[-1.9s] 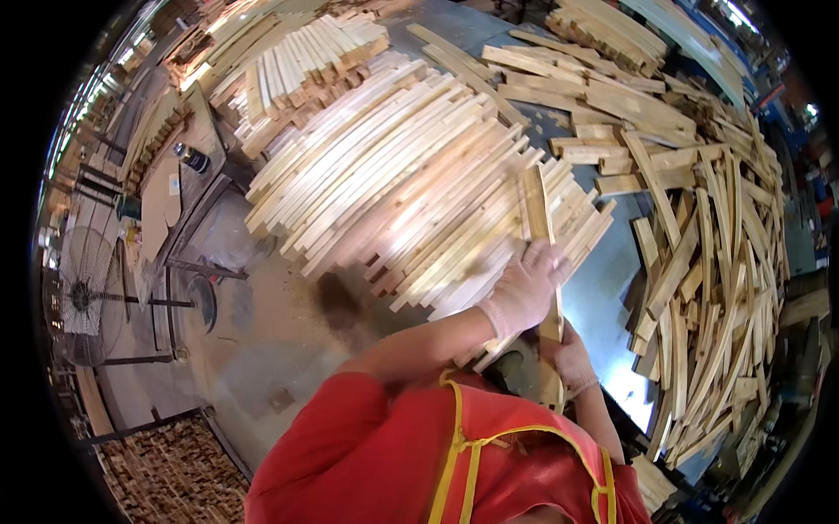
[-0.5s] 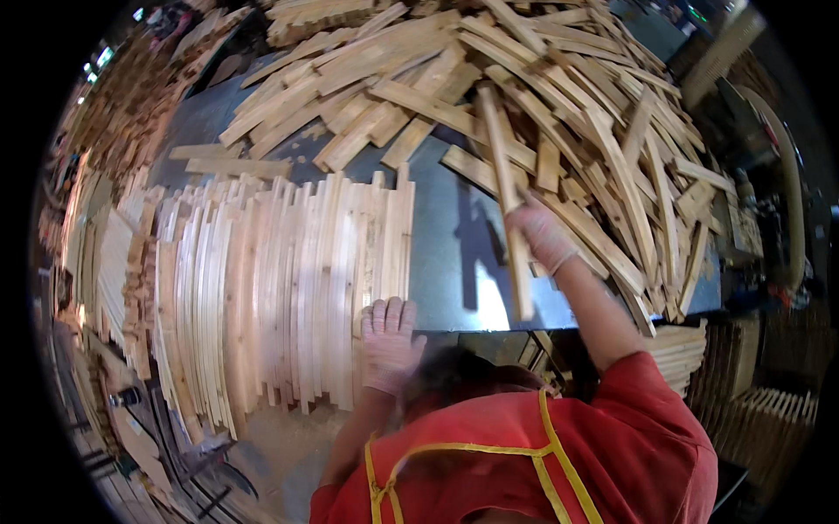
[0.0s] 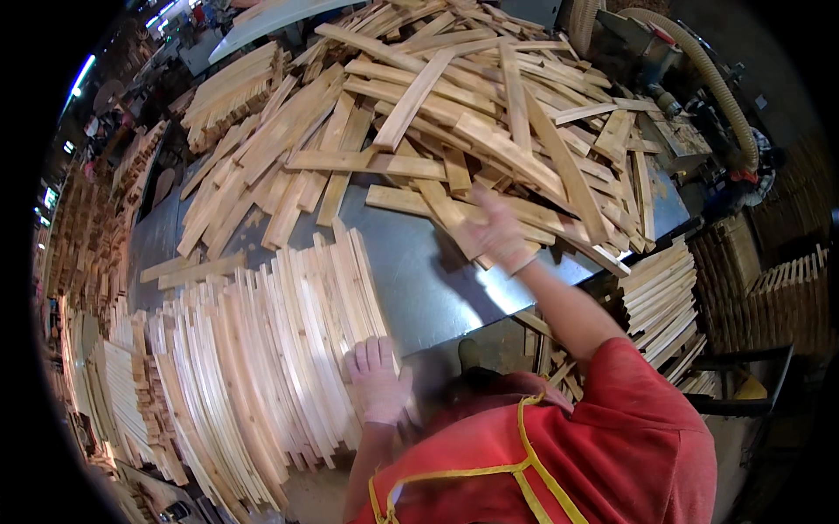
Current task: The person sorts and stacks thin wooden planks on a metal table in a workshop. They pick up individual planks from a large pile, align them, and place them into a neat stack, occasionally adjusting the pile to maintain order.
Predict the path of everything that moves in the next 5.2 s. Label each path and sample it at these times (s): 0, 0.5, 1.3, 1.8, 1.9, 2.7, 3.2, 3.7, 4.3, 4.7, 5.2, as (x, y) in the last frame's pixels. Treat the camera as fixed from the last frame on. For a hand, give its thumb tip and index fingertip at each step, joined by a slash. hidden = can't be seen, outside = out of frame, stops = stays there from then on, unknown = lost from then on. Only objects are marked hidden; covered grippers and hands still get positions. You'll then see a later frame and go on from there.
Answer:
wooden plank: (566, 164) (564, 179) (404, 305) (389, 301) (389, 301) (389, 301) hidden hidden hidden hidden hidden
wooden plank: hidden hidden (568, 202) (555, 179) (557, 172) (395, 330) (369, 353) (369, 353) (369, 353) (369, 353) hidden
wooden plank: hidden hidden hidden hidden hidden hidden (366, 313) (353, 206) (256, 325) (194, 427) (193, 432)
left hand: (409, 371)/(383, 339) (407, 372)/(384, 342) (417, 354)/(392, 328) (418, 364)/(396, 332) (418, 365)/(398, 334) (413, 372)/(389, 351) (404, 353)/(381, 339) (360, 221)/(339, 201) (275, 360)/(242, 338) (214, 464)/(191, 446) (321, 467)/(327, 461)
right hand: (464, 226)/(468, 197) (556, 191)/(562, 154) (408, 347)/(418, 332) (543, 129)/(549, 139) (544, 120)/(543, 125) (433, 363)/(419, 338) (361, 231)/(350, 203) (418, 281)/(420, 288) (363, 365)/(355, 337) (426, 310)/(437, 283) (404, 330)/(406, 303)

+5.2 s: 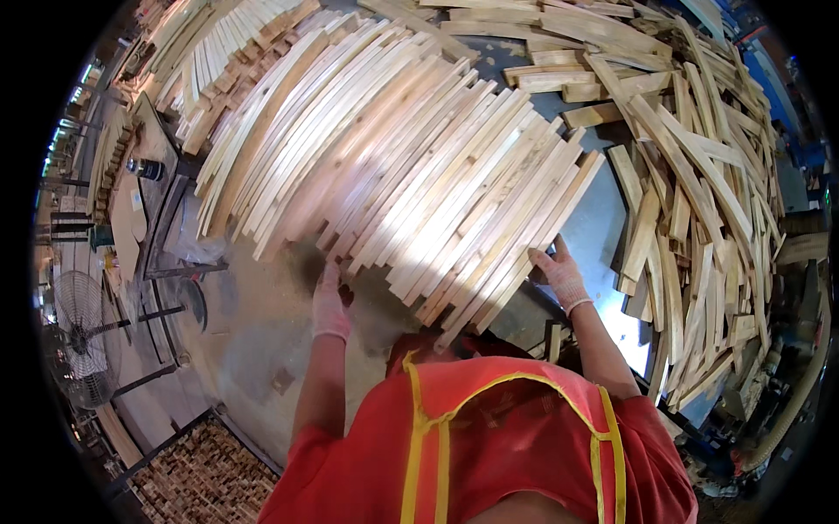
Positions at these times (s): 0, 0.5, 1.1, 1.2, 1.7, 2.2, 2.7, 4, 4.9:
bundle of wooden planks: (472, 216) (501, 225) (511, 222) (509, 224) (647, 89) (498, 207) (472, 205) (463, 236) (241, 44)
left hand: (331, 264)/(339, 264) (408, 313)/(404, 318) (477, 212)/(454, 199) (475, 226)/(462, 206) (533, 152)/(486, 59) (418, 178)/(434, 153) (336, 262)/(330, 253) (385, 272)/(382, 218) (185, 58)/(199, 52)
right hand: (530, 250)/(543, 234) (561, 231)/(578, 216) (559, 230)/(566, 215) (557, 240)/(562, 224) (689, 214)/(706, 186) (555, 261)/(569, 232) (552, 248)/(559, 222) (531, 307)/(532, 296) (276, 15)/(285, 18)

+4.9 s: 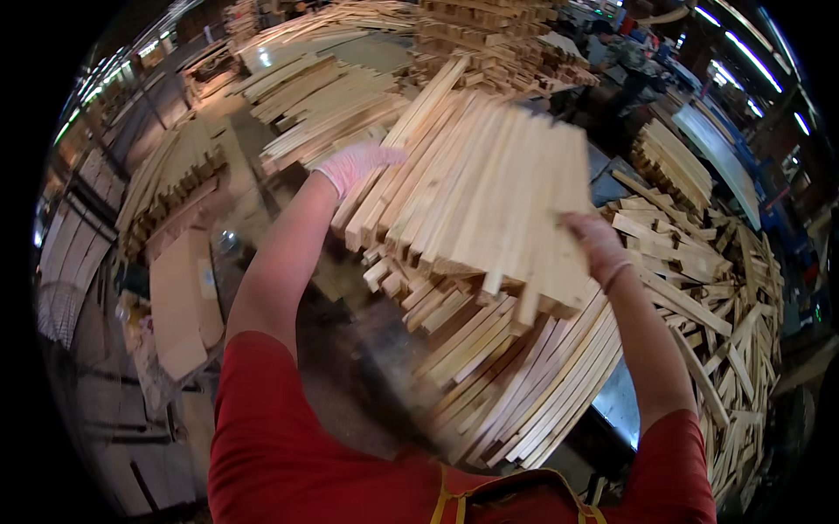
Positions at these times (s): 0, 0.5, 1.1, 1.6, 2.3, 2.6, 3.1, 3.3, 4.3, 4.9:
bundle of wooden planks: (478, 196) (445, 189) (471, 168) stops
wooden plank: hidden (677, 376) (677, 376) (669, 378) (606, 348) (618, 345) (618, 345) (618, 345) hidden hidden
pair of wooden planks: hidden hidden (673, 294) (673, 294) (673, 294) (673, 298) (657, 307) (654, 364) (612, 366) (612, 366)
left hand: (404, 161)/(406, 159) (384, 142)/(374, 126) (404, 298)/(434, 258) (558, 476)/(568, 442) (602, 424)/(612, 392) (575, 380)/(588, 358) (573, 388)/(579, 360) (598, 422)/(604, 393) (655, 412)/(662, 384) (691, 428)/(683, 412)
right hand: (572, 218)/(564, 217) (475, 231)/(486, 255) (615, 396)/(617, 387) (674, 398)/(685, 380) (593, 377)/(588, 371) (670, 322)/(675, 305) (679, 349)/(680, 324) (664, 382)/(657, 363) (727, 425)/(730, 429) (706, 437)/(706, 433)

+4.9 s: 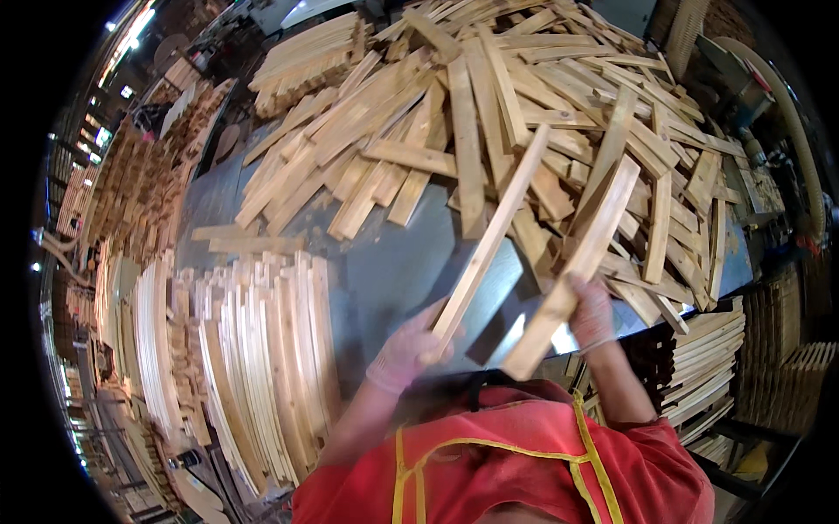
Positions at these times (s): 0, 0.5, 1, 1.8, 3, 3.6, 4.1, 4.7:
wooden plank: (492, 236) (351, 345) (328, 332) hidden hidden hidden hidden hidden
wooden plank: (577, 269) (371, 329) (339, 327) hidden hidden hidden hidden hidden
wooden plank: hidden hidden (425, 140) (429, 135) (387, 305) (359, 322) (359, 322) hidden
pair of wooden planks: hidden hidden hidden hidden (457, 148) (457, 148) (408, 191) (357, 332)
left hand: (443, 343)/(456, 302) (386, 419)/(365, 392) (356, 367)/(331, 344) (352, 370)/(331, 351) (364, 358)/(339, 334) (354, 353)/(337, 338) (353, 352)/(339, 336) (379, 350)/(353, 321)
right hand: (568, 276)/(572, 261) (372, 369)/(383, 354) (443, 178)/(448, 158) (466, 202)/(467, 191) (385, 332)/(389, 326) (470, 161)/(486, 142) (431, 242)/(431, 201) (392, 388)/(383, 359)

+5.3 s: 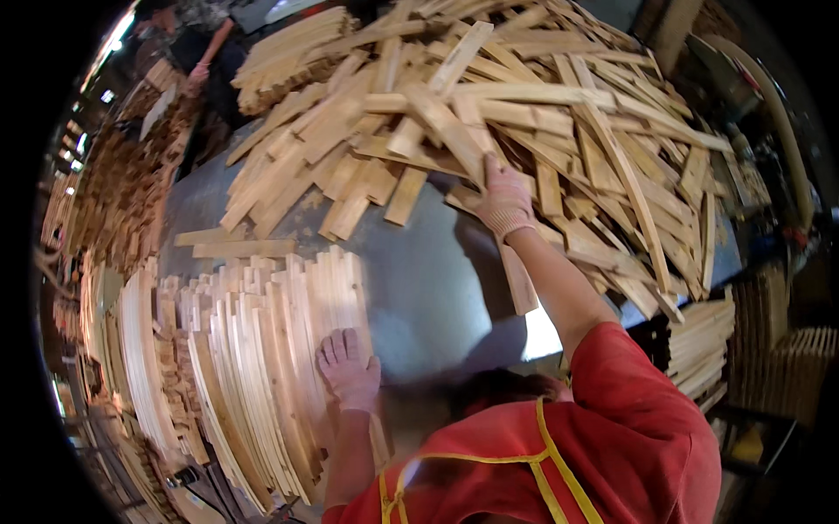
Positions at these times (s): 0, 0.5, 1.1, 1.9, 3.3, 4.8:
wooden plank: (501, 216) (376, 346) (370, 335) hidden hidden hidden
wooden plank: (629, 183) (629, 183) (642, 190) (389, 333) (388, 312) hidden
left hand: (372, 358)/(345, 330) (387, 357)/(360, 327) (386, 362)/(360, 327) (374, 346)/(351, 318) (410, 360)/(381, 333) (359, 451)/(369, 440)
right hand: (479, 208)/(489, 159) (401, 372)/(397, 354) (616, 203)/(637, 188) (385, 357)/(387, 351) (413, 210)/(421, 216) (417, 369)/(420, 339)

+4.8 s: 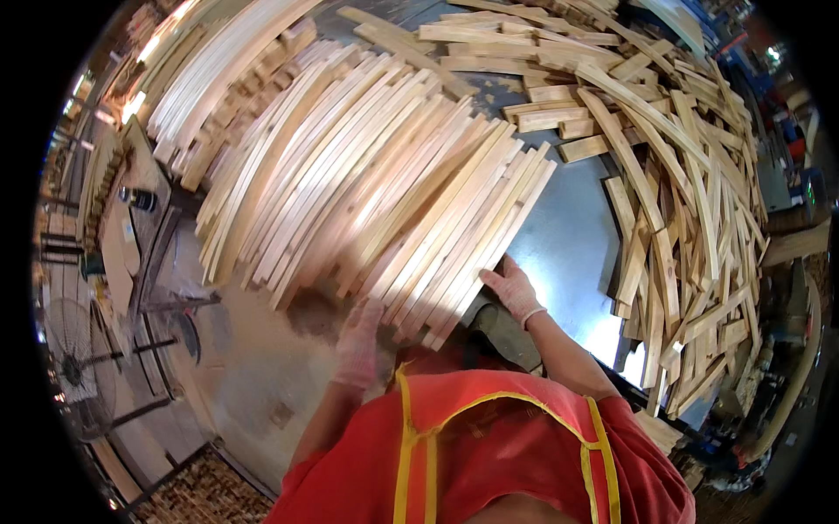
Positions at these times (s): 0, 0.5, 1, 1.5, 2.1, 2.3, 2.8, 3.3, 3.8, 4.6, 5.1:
wooden plank: (426, 203) (449, 165) (381, 176) (370, 192) hidden hidden hidden hidden hidden hidden hidden
wooden plank: (627, 155) (610, 137) (671, 124) (577, 237) (505, 247) (505, 247) hidden hidden hidden hidden hidden
wooden plank: hidden hidden hidden (392, 196) (394, 204) (382, 211) (533, 64) (515, 248) (533, 252) (532, 255) (506, 200)
wooden plank: hidden hidden hidden hidden hidden hidden (392, 186) (402, 182) (329, 142) (419, 166) (393, 186)
left hand: (370, 300)/(380, 298) (405, 236)/(394, 198) (344, 241)/(346, 209) (329, 308)/(322, 288) (336, 282)/(342, 289) (328, 287)/(333, 283) (348, 266)/(341, 240) (362, 266)/(354, 229) (298, 239)/(290, 207) (376, 238)/(365, 209) (446, 274)/(430, 230)
right hand: (480, 272)/(491, 253) (618, 189)/(638, 170) (661, 175)/(668, 153) (567, 248)/(567, 240) (530, 254)/(538, 234) (460, 207)/(456, 163) (517, 116)/(519, 111) (506, 245)/(514, 244) (530, 250)/(533, 249) (533, 247)/(536, 248) (485, 243)/(483, 227)

